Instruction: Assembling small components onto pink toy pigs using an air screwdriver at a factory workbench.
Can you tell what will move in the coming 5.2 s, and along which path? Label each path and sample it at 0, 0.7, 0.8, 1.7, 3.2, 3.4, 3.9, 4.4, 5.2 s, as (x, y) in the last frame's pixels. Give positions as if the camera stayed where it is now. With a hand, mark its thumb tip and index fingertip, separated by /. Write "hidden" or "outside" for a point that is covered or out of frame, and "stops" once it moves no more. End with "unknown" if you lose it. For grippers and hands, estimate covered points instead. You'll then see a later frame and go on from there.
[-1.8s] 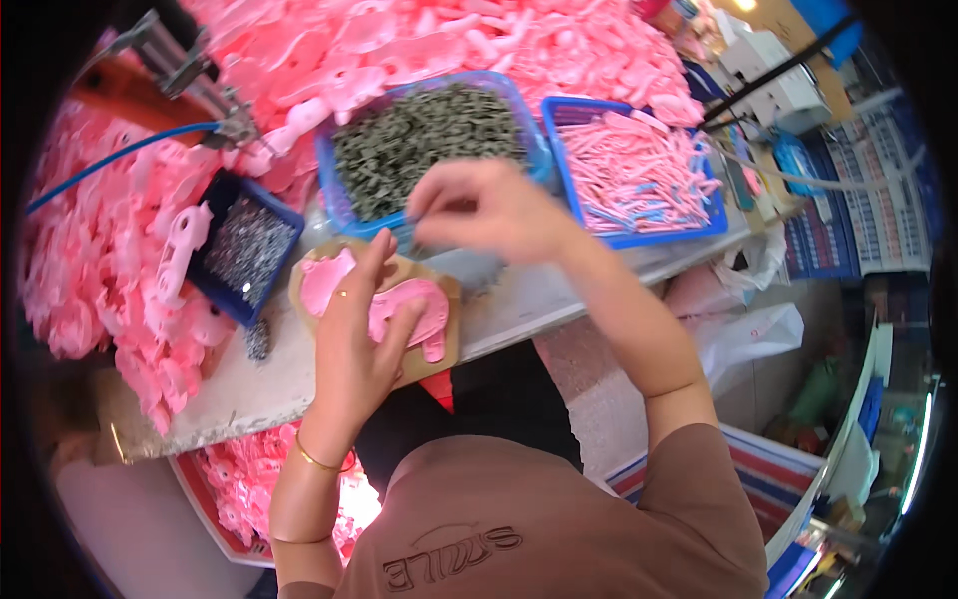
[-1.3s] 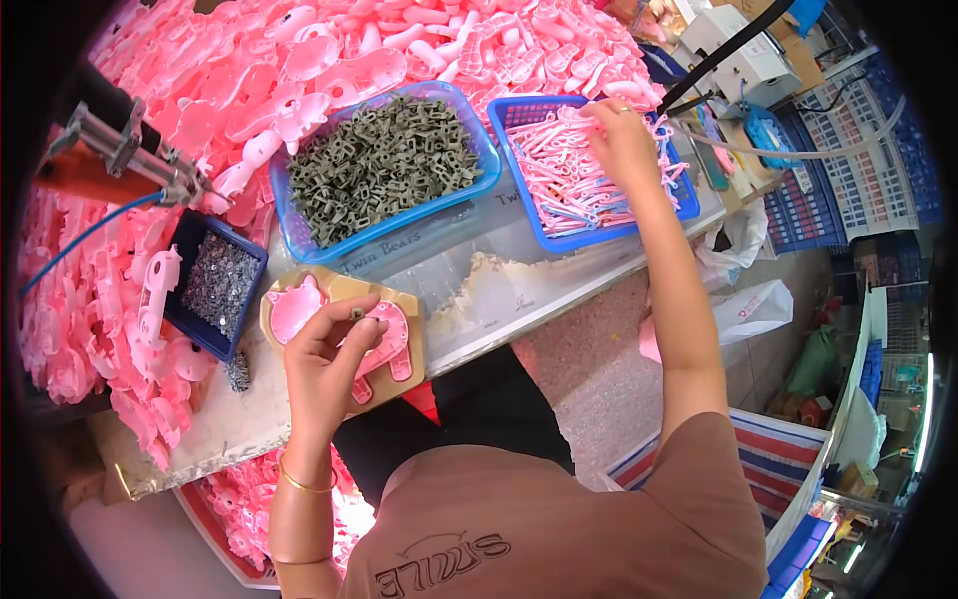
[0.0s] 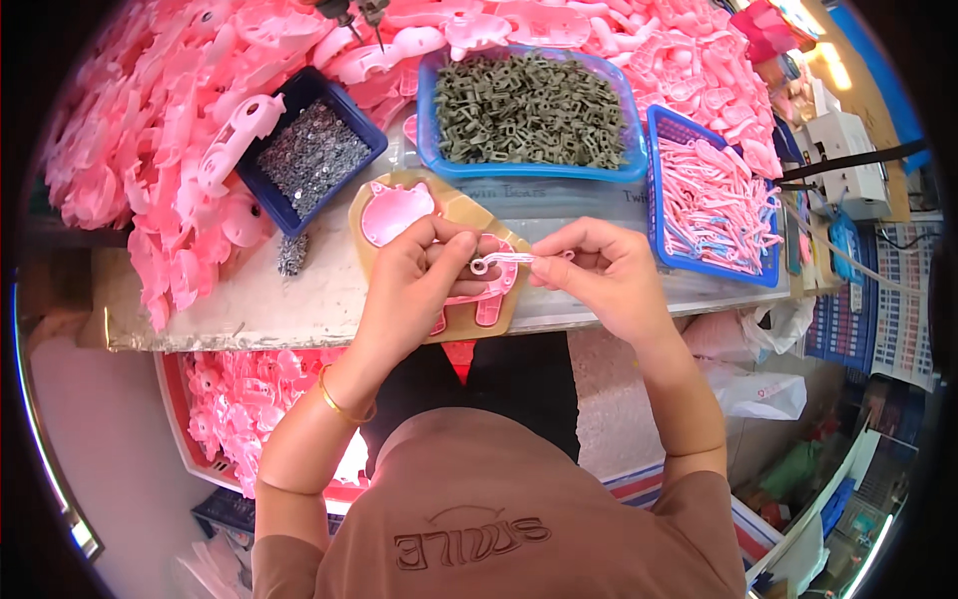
orange electric screwdriver: outside outside outside outside outside outside (251, 6) outside (375, 71)
small grey plastic clip: hidden (473, 276) (471, 279) (430, 270) (420, 275) stops
thin pink plastic link: (512, 259) (497, 280) (496, 283) hidden hidden (436, 279) stops
left hand: (466, 231)/(477, 240) (461, 248)/(471, 253) (460, 248)/(471, 253) (417, 308)/(424, 281) (414, 305)/(416, 266) (333, 242)/(329, 218) (334, 173)/(338, 172) (356, 184)/(355, 180) (430, 260)/(426, 246)
right hand: (541, 263)/(538, 250) (515, 284)/(503, 260) (511, 288)/(498, 263) (445, 279)/(448, 264) (432, 236)/(432, 215) (357, 128)/(348, 64) (208, 55)/outside (280, 119)/(279, 48) (287, 179)/(305, 134)

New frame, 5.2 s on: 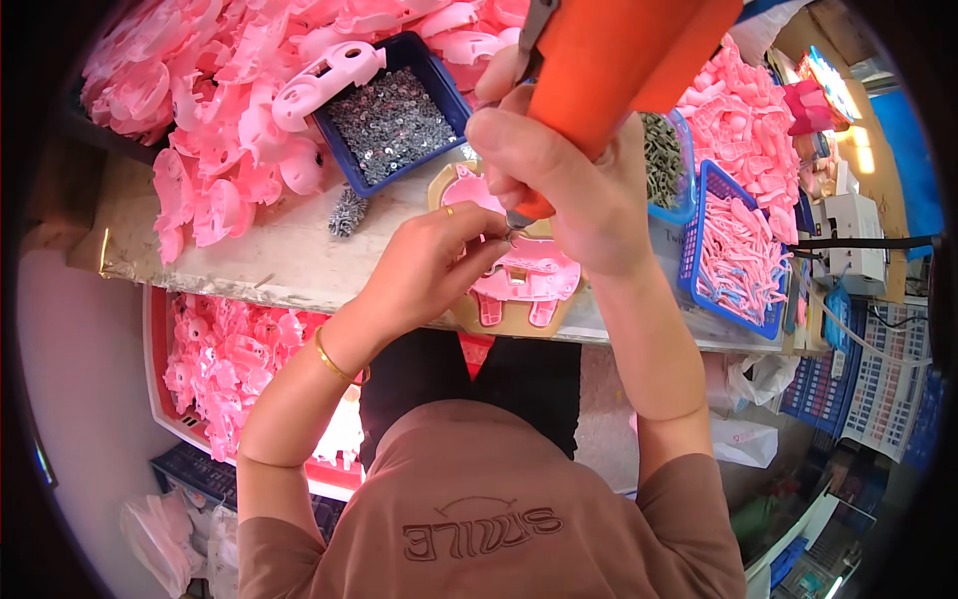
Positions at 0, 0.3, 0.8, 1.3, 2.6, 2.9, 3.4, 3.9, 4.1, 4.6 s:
orange electric screwdriver: (606, 78) (633, 108) (659, 140) (640, 139) hidden hidden outside stops
black air screwdriver with blue hose: hidden hidden hidden hidden (626, 158) (618, 165) (664, 34) outside stops
left hand: (503, 252)/(501, 238) (511, 274)/(509, 252) (519, 296)/(528, 269) (521, 297)/(530, 268) (495, 312)/(495, 286) (495, 315)/(496, 286) (480, 312)/(485, 294) (220, 397)/(209, 354) (273, 388)/(260, 326) (489, 365)/(503, 335)
right hand: (473, 129)/(482, 94) (510, 171)/(507, 128) (564, 192)/(567, 165) (547, 192)/(562, 159) outside (523, 59)/outside unknown

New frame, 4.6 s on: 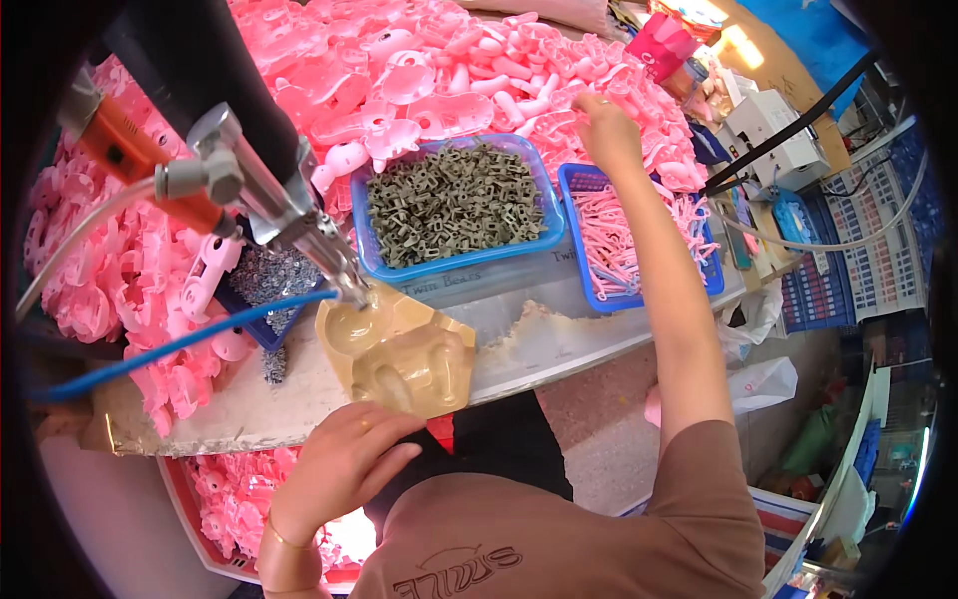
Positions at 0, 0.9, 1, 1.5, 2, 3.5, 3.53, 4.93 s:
pink toy pig half shell: (210, 273) (210, 273) (210, 273) (210, 273) (210, 273) (389, 344) (391, 344) (397, 342)
pink toy pig leg: hidden (464, 310) (457, 328) (437, 359) (448, 388) stops
pink toy pig leg: hidden hidden (591, 113) (502, 231) (405, 383) (405, 403) stops
left hand: (413, 452)/(414, 425) (463, 365)/(476, 334) (458, 380)/(470, 351) (450, 407)/(455, 380) (260, 339)/(234, 312) (416, 439)/(417, 429) (415, 438)/(415, 427) (432, 384)/(413, 325)
right hand: (578, 121)/(570, 108) (544, 192)/(528, 178) (590, 146)/(575, 127) (501, 214)/(498, 200) (396, 367)/(402, 344) (438, 381)/(400, 324) (437, 381)/(399, 324) (498, 254)/(483, 236)

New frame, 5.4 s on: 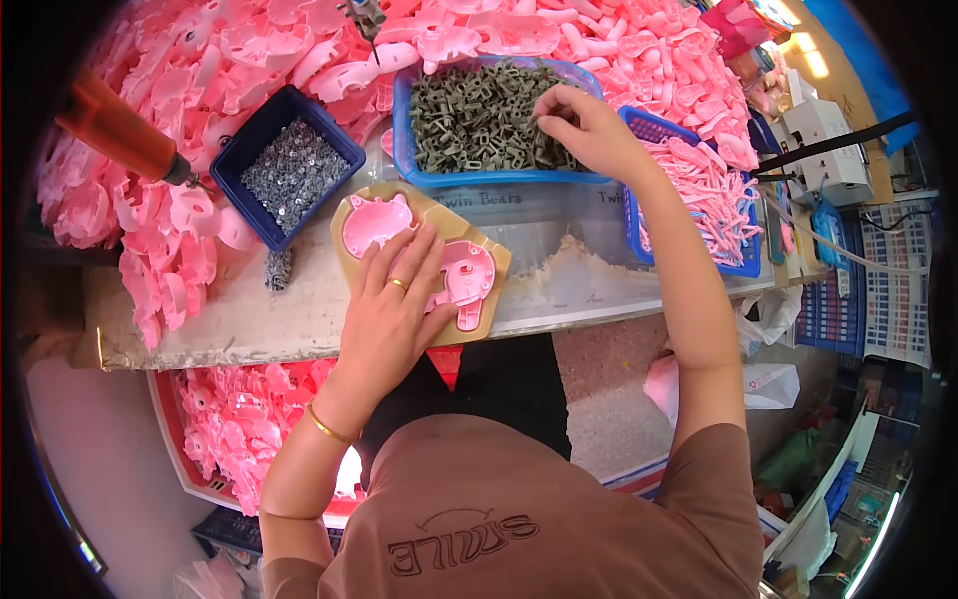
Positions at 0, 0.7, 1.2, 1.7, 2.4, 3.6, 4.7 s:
small grey plastic clip: (540, 118) (472, 246) (464, 260) (472, 259) (463, 286) (404, 279) (407, 281)
thin pink plastic link: hidden hidden (674, 168) (492, 252) (487, 285) (417, 285) hidden
left hand: (445, 310)/(439, 239) (468, 254)/(464, 235) (453, 250)/(460, 241) (459, 239)/(465, 244) (452, 263)/(466, 261) (386, 303)/(386, 282) (416, 318)/(406, 303)
right hand: (540, 123)/(538, 116) (539, 220)/(535, 209) (676, 178)/(669, 162) (510, 259)/(508, 249) (486, 290)/(475, 271) (425, 288)/(430, 277) (429, 286)/(425, 273)

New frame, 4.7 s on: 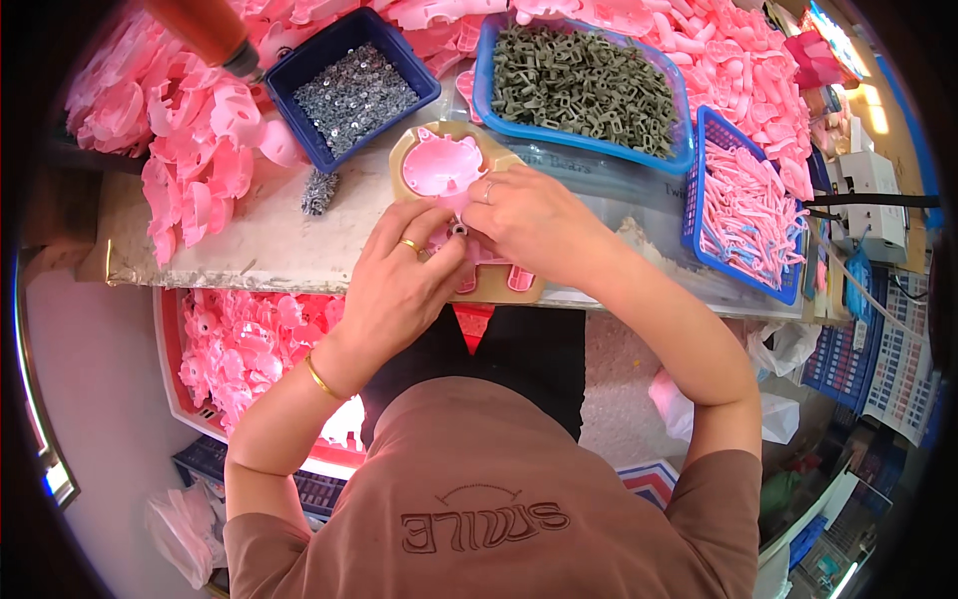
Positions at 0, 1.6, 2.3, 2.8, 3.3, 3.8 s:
orange electric screwdriver: (202, 27) (202, 27) outside outside outside (568, 18)
left hand: (462, 267)/(455, 250) (455, 267)/(462, 227) (354, 123)/(358, 123) (360, 113)/(363, 114) (404, 134)/(396, 125) (482, 224)/(478, 211)
right hand: (481, 237)/(480, 223) (430, 169)/(431, 126) outside outside (385, 13)/outside (422, 109)/(404, 31)

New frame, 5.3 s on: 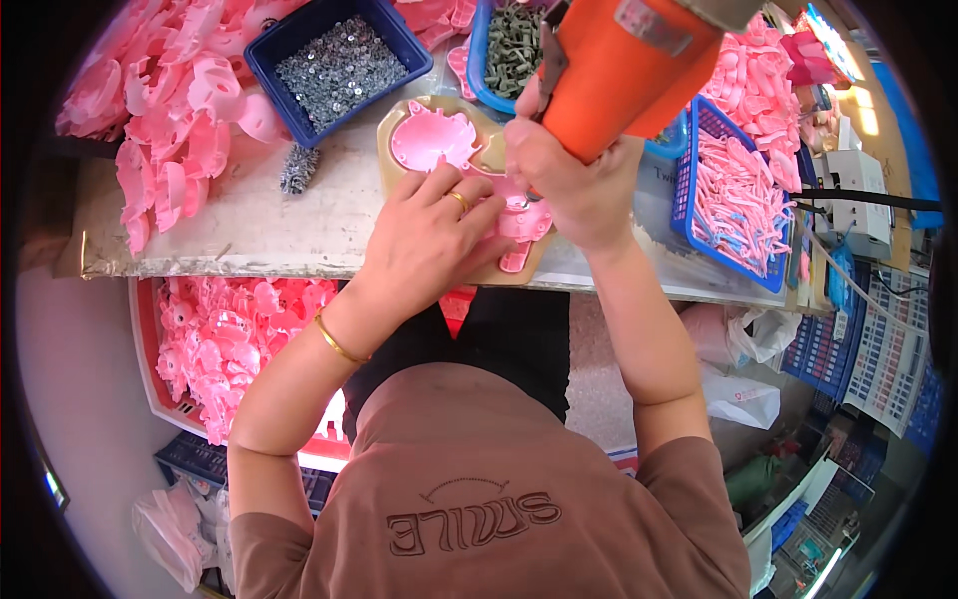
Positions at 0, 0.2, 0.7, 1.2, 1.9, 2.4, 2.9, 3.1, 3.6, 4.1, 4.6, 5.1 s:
orange electric screwdriver: (626, 72) (615, 53) hidden hidden hidden hidden hidden hidden hidden hidden hidden hidden
black air screwdriver with blue hose: hidden hidden hidden outside (545, 18) outside hidden hidden hidden hidden hidden hidden
pink toy pig half shell: (470, 183) (470, 183) (470, 183) (470, 183) (470, 183) (439, 249) hidden hidden hidden hidden hidden hidden
pink toy pig leg: (515, 258) (515, 258) (515, 258) (515, 258) (515, 258) (468, 343) hidden hidden hidden hidden hidden hidden
pink toy pig leg: hidden hidden hidden hidden hidden hidden hidden hidden (644, 10) (605, 122) (470, 215) (448, 223)
pink toy pig leg: hidden hidden hidden hidden hidden hidden hidden hidden hidden hidden (708, 37) (515, 225)
left hand: (499, 243)/(492, 205) (499, 242)/(497, 205) (463, 255)/(467, 215) (465, 262)/(479, 216) (473, 260)/(480, 210) (385, 318)/(391, 295) (250, 382)/(229, 316) (354, 344)/(356, 275) (514, 341)/(529, 311) (579, 192)/(628, 152) (471, 270)/(493, 231) (446, 275)/(459, 238)

